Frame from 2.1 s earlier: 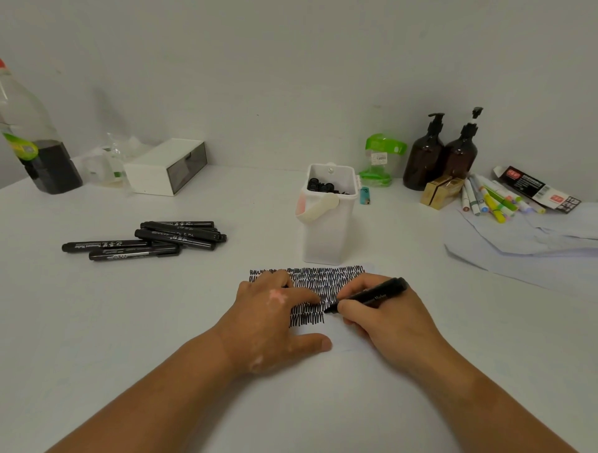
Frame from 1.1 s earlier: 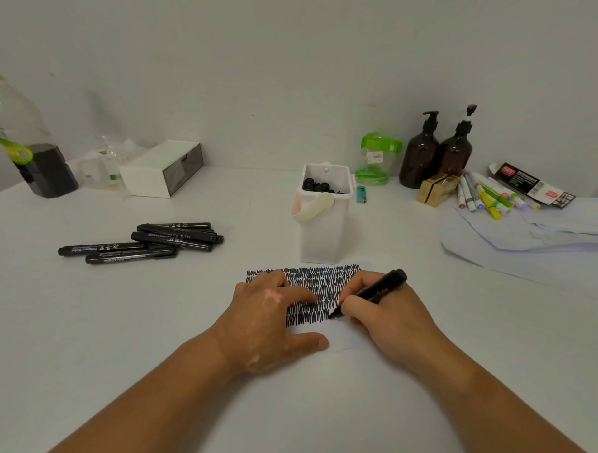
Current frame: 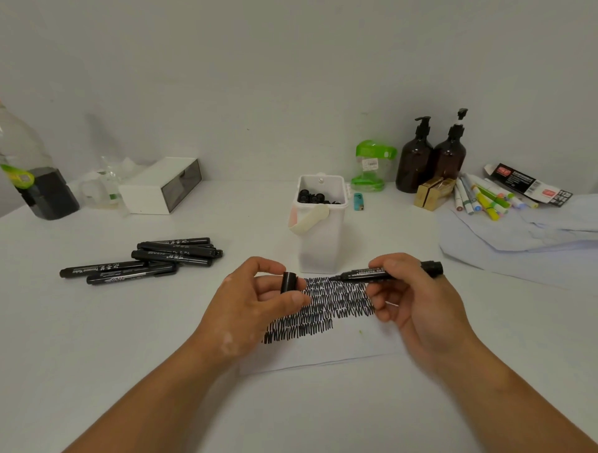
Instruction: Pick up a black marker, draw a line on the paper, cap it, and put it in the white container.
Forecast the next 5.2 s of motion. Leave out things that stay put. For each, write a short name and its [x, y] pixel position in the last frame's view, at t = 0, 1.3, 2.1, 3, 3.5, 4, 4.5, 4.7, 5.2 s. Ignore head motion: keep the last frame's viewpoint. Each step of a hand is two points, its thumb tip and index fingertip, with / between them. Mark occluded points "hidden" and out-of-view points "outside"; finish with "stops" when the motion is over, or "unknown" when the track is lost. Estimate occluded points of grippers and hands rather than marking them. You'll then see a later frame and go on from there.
black marker: [385, 274] [332, 293] [320, 281] [360, 281] [352, 132] [332, 182] [325, 197] hidden hidden
left hand: [304, 299]/[286, 274] [297, 281]/[289, 296] [311, 287]/[311, 269] [300, 287]/[306, 307] [277, 273]/[283, 282] stops
right hand: [380, 265]/[372, 270] [337, 301]/[339, 299] [326, 298]/[335, 292] [397, 266]/[390, 263] [360, 102]/[355, 104] [336, 165]/[328, 170] [337, 185]/[327, 197] [339, 187]/[338, 200] [348, 187]/[337, 185]

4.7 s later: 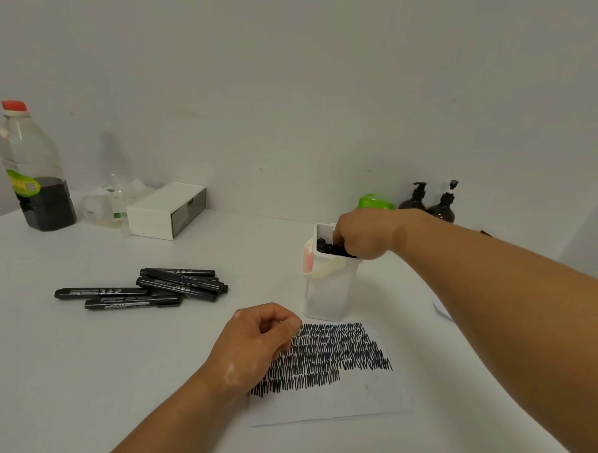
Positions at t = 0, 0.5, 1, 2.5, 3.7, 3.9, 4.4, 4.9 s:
black marker: [132, 303] [132, 303] [132, 303] [262, 338] [357, 352] [358, 352] [394, 339] [374, 355]
left hand: [297, 318]/[300, 329] [293, 319]/[299, 328] [289, 333]/[293, 340] [274, 325]/[275, 320] [347, 365]/[336, 368] [349, 365]/[340, 367] [352, 399]/[336, 341] [337, 400]/[323, 347]
right hand: [354, 240]/[349, 251] [371, 246]/[362, 243] [357, 362]/[351, 356] [347, 367]/[346, 360] [350, 352]/[349, 351] [353, 353]/[351, 351] [381, 336]/[364, 334] [343, 365]/[346, 360]

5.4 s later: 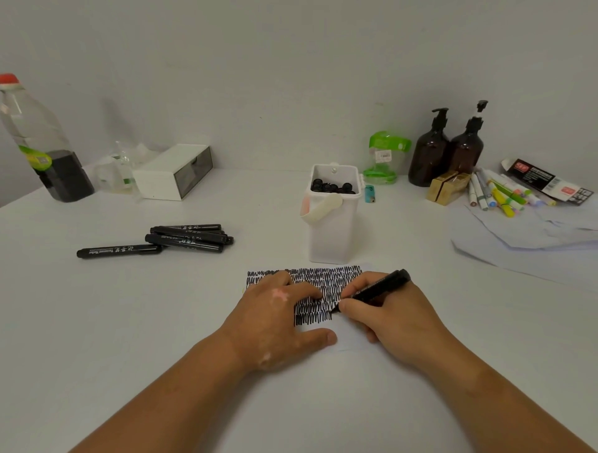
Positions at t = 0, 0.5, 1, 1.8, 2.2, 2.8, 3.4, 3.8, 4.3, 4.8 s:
black marker: [371, 291] [375, 291] [377, 287] [397, 266] [383, 267] [343, 281] [349, 280] [331, 272] [322, 282] [410, 218]
left hand: [337, 333]/[324, 287] [336, 333]/[323, 288] [337, 334]/[323, 288] [308, 291]/[306, 265] [316, 290]/[325, 273] [311, 274]/[310, 284] [323, 282]/[315, 283] [323, 279]/[328, 261] [324, 290]/[331, 279] [296, 267]/[303, 269]
right hand: [341, 302]/[345, 300] [345, 305]/[345, 300] [348, 298]/[351, 295] [386, 257]/[382, 265] [380, 264]/[377, 266] [348, 289]/[357, 281] [355, 289]/[366, 282] [345, 286]/[348, 287] [344, 274]/[344, 255] [453, 217]/[446, 209]

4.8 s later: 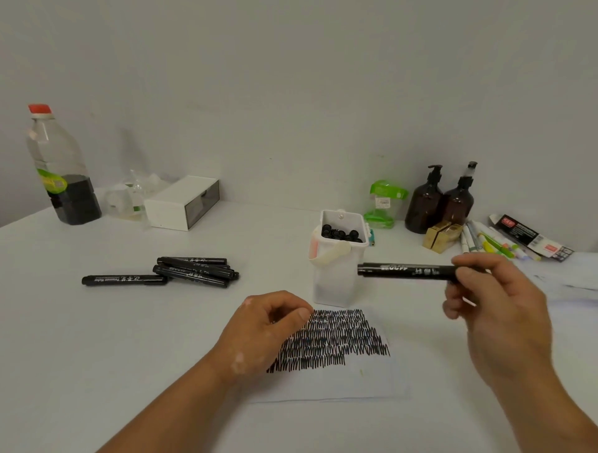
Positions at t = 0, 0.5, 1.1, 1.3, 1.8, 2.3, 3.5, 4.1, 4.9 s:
black marker: [416, 272] [347, 188] [329, 227] [329, 227] hidden hidden hidden hidden hidden
black marker: [124, 280] [124, 280] [124, 280] [124, 280] [124, 280] [124, 280] [131, 302] [262, 307] [335, 332]
left hand: [306, 311]/[313, 313] [293, 298]/[299, 303] [297, 298]/[300, 304] [296, 298]/[299, 304] [293, 297]/[296, 305] [284, 303]/[288, 309] [132, 299]/[146, 294] [263, 295]/[268, 292] [320, 340]/[329, 335]
right hand: [455, 273]/[449, 267] [355, 166]/[350, 168] [334, 208]/[341, 220] [334, 209]/[341, 219] [375, 230]/[373, 241] [361, 334]/[361, 329] [349, 340]/[349, 332] [346, 342]/[346, 334] [339, 337]/[344, 327]

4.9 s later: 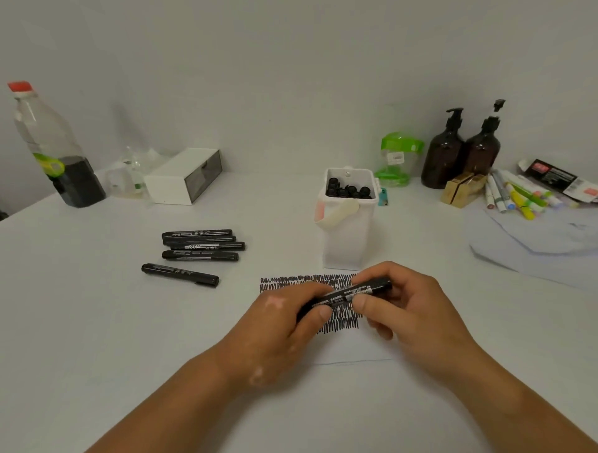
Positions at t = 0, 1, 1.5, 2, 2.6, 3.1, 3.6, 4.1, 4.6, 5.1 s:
black marker: [345, 296] [413, 277] [396, 294] [384, 303] [386, 300] [389, 299] [414, 282] [406, 277] [370, 289] [356, 294]
left hand: [329, 305]/[339, 299] [353, 332]/[340, 292] [341, 350]/[326, 298] [340, 347]/[326, 300] [340, 348]/[325, 301] [341, 348]/[324, 300] [317, 320]/[322, 282] [318, 308]/[320, 285] [325, 301]/[340, 293] [320, 285]/[316, 304]
right hand: [349, 301]/[354, 290] [388, 277]/[398, 282] [364, 305]/[363, 301] [355, 315]/[352, 306] [357, 311]/[359, 307] [360, 310]/[361, 305] [381, 289]/[388, 290] [394, 271]/[392, 275] [373, 290]/[363, 282] [360, 302]/[358, 295]

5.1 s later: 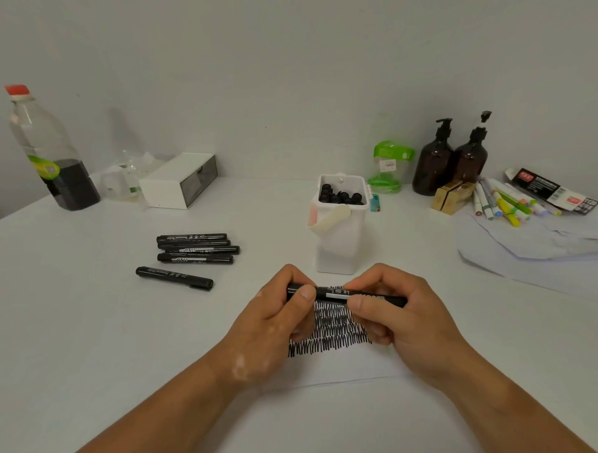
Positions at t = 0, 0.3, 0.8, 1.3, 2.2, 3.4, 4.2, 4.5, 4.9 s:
black marker: [346, 296] [346, 298] [323, 281] [324, 287] [373, 138] hidden hidden hidden hidden
black marker: [174, 277] [174, 277] [174, 277] [174, 277] [174, 277] [174, 277] [174, 277] [174, 277] [186, 283]
left hand: [311, 288]/[308, 307] [313, 287]/[309, 308] [311, 290]/[314, 274] [323, 300]/[329, 293] [297, 286]/[298, 288] [293, 282]/[295, 287] [257, 279]/[267, 277] [187, 273]/[207, 254] [198, 279]/[207, 273]
right hand: [351, 304]/[349, 298] [349, 304]/[349, 301] [349, 302]/[345, 298] [348, 298]/[344, 273] [377, 114]/[382, 116] [336, 132]/[351, 161] [368, 303]/[370, 306] [356, 315]/[357, 317] [356, 313]/[356, 316]

